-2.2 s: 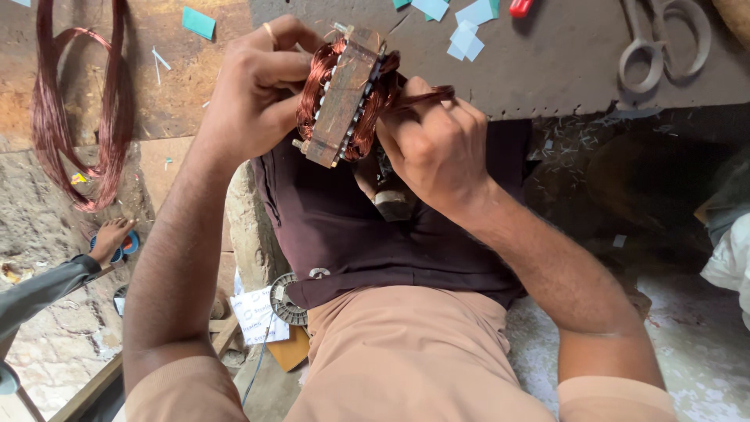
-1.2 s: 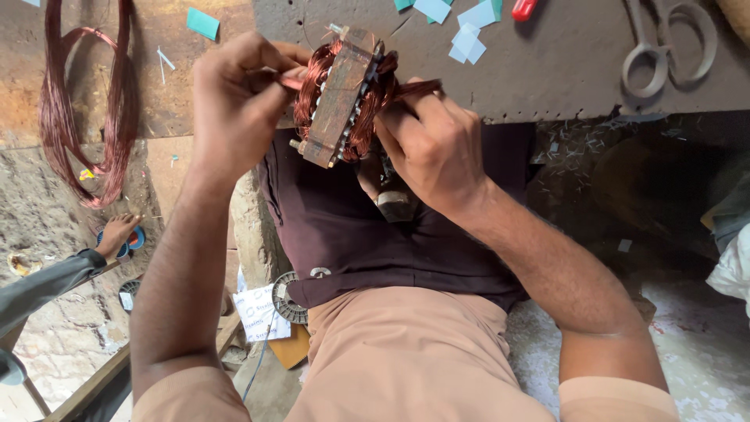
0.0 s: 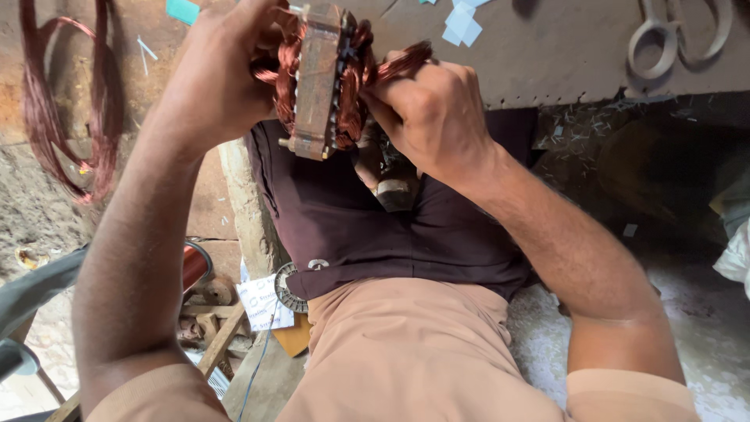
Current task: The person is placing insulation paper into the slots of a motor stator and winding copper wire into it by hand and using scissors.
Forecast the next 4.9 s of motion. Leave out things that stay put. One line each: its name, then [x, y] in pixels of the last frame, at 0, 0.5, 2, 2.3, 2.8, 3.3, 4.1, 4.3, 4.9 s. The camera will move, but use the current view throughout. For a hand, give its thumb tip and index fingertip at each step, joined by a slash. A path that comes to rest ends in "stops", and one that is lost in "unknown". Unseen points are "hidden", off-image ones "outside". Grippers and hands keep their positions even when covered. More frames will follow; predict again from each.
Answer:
motor stator with copper windings: [316, 82] [316, 88] [338, 80] [331, 77] [326, 74] [326, 86] [322, 86] [314, 82] [313, 79]
loop of copper wire strands: [402, 63] [395, 59] [410, 104] [379, 149] [398, 122] [385, 165] [375, 153] [370, 146] [369, 144]
left hand: [301, 78]/[297, 23] [300, 101]/[295, 57] [285, 93]/[297, 48] [290, 85]/[324, 69] [277, 95]/[325, 67] [310, 96]/[322, 86] [306, 84]/[327, 66] [293, 95]/[301, 73] [321, 72]/[324, 34]
right hand: [366, 94]/[378, 95] [359, 78]/[384, 85] [410, 112]/[433, 95] [384, 104]/[389, 95] [410, 111]/[411, 88] [378, 108]/[371, 95] [367, 103]/[374, 92] [365, 102]/[366, 88] [363, 102]/[361, 90]

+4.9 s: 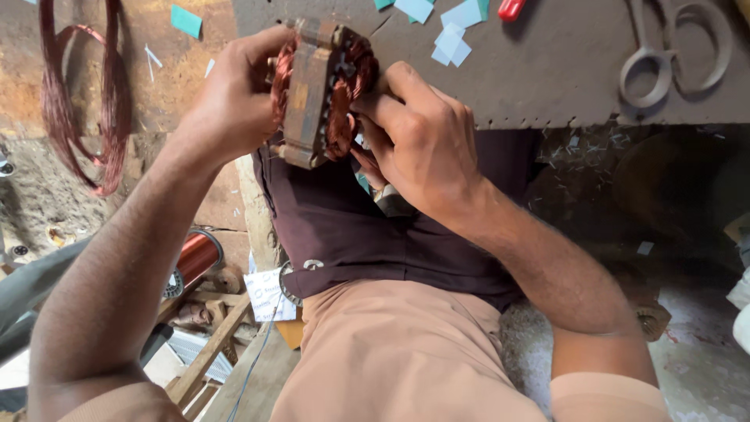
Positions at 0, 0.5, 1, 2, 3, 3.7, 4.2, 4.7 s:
motor stator with copper windings: [314, 95] [327, 91] [332, 88] [298, 91] [294, 102] [296, 107] [308, 107] [306, 105]
loop of copper wire strands: [364, 159] [403, 149] [393, 160] [387, 98] [371, 82] [356, 93] [367, 81] [369, 82]
left hand: [322, 87]/[327, 51] [302, 92]/[340, 42] [307, 95]/[328, 44] [279, 69]/[311, 30] [307, 57]/[317, 23] [322, 64]/[311, 27] [282, 94]/[298, 44] [311, 114]/[314, 107]
right hand: [360, 119]/[359, 108] [418, 122]/[407, 110] [414, 140]/[403, 129] [422, 128]/[413, 112] [434, 86]/[407, 81] [349, 142]/[343, 136] [368, 125]/[368, 123] [363, 133]/[358, 124]

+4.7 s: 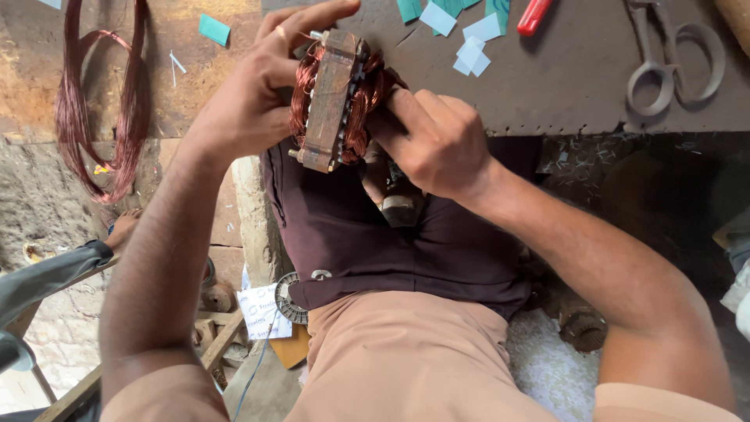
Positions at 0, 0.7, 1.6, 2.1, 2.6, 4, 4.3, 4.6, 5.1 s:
left hand: [334, 110]/[339, 104] [337, 99]/[337, 90] [336, 94]/[335, 85] [323, 86]/[330, 78] [311, 93]/[320, 76] [331, 88]/[309, 48] [340, 97]/[342, 63] [340, 97]/[337, 59] [335, 97]/[345, 35]
right hand: [384, 130]/[380, 121] [383, 116]/[385, 113] [366, 110]/[378, 95] [368, 114]/[373, 98] [368, 112]/[376, 100] [369, 110]/[382, 94] [372, 120]/[383, 118] [386, 130]/[381, 125] [428, 127]/[424, 114]

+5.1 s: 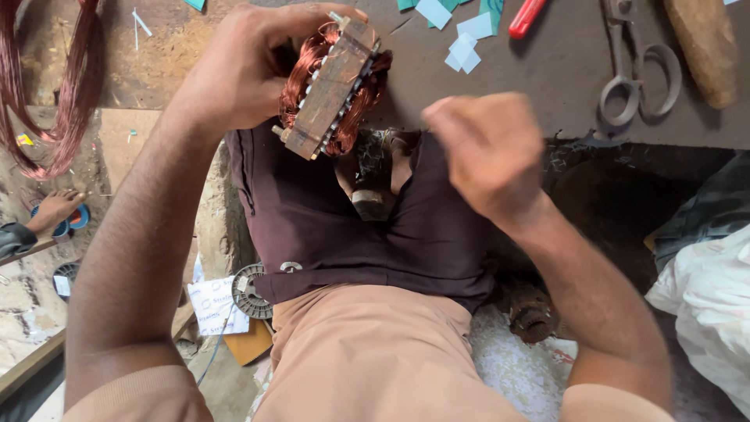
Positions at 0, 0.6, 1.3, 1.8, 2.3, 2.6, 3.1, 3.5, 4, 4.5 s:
small pale blue insulation paper piece: [464, 55] [416, 173] [387, 205] hidden hidden hidden hidden hidden hidden hidden
left hand: [335, 80]/[351, 16] [366, 201]/[358, 184] [313, 204]/[318, 205] [263, 145]/[261, 141] [261, 115]/[259, 109] [300, 74]/[289, 42] [343, 76]/[347, 32] [341, 79]/[343, 35] [341, 79]/[343, 38] [332, 68]/[328, 36]
right hand: [428, 117]/[426, 103] [431, 175]/[434, 166] [400, 195]/[402, 185] [378, 120]/[381, 113] [379, 114]/[391, 113] [374, 114]/[386, 110] [373, 113]/[388, 110] [373, 112]/[386, 110] [372, 116]/[383, 115] [373, 111]/[380, 110]

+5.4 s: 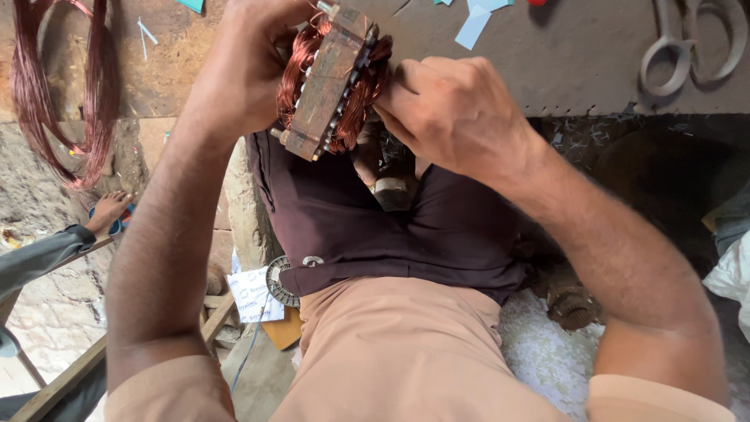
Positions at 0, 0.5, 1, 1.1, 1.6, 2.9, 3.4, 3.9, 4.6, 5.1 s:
motor stator with copper windings: [330, 83] [327, 83] [330, 75] [330, 81] [323, 76] [329, 75] [316, 79] [325, 76] [333, 83] [335, 88]
left hand: [344, 57]/[329, 38] [338, 57]/[333, 39] [339, 54]/[338, 36] [342, 58]/[335, 42] [327, 59]/[333, 29] [336, 67]/outside [302, 55]/[326, 13] [311, 41]/[323, 3] [321, 44]/[354, 6] [310, 68]/outside
right hand: [378, 100]/[397, 98] [373, 94]/[389, 98] [372, 94]/[386, 93] [370, 92]/[391, 94] [378, 98]/[368, 90] [406, 94]/[407, 90] [362, 63]/[378, 42] [370, 61]/[375, 35] [406, 96]/[388, 86] [347, 58]/outside

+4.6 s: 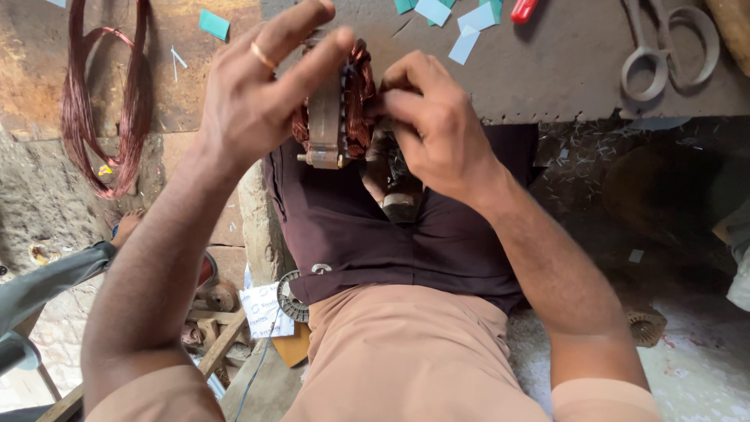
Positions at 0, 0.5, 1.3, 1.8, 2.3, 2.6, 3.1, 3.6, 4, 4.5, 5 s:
motor stator with copper windings: [329, 101] [332, 105] [331, 105] [335, 107] [346, 81] [350, 77] [344, 77] [350, 80] [349, 79] [348, 79] [341, 82]
left hand: [319, 67]/[345, 34] [312, 88]/[339, 26] [317, 68]/[320, 30] [313, 85]/[332, 18] [332, 86]/outside [323, 66]/outside [331, 55]/[340, 78] [342, 60]/[336, 85] [348, 64]/[335, 88] [345, 63]/[328, 84] [324, 84]/[322, 89]
right hand: [398, 111]/[380, 102] [343, 79]/[370, 9] [397, 64]/[399, 28] [343, 141]/[348, 129] [368, 103]/outside [370, 94]/[395, 12] [371, 100]/[393, 83] [377, 105]/[385, 99] [377, 108]/[384, 92] [400, 126]/[386, 106] [403, 128]/[386, 101]

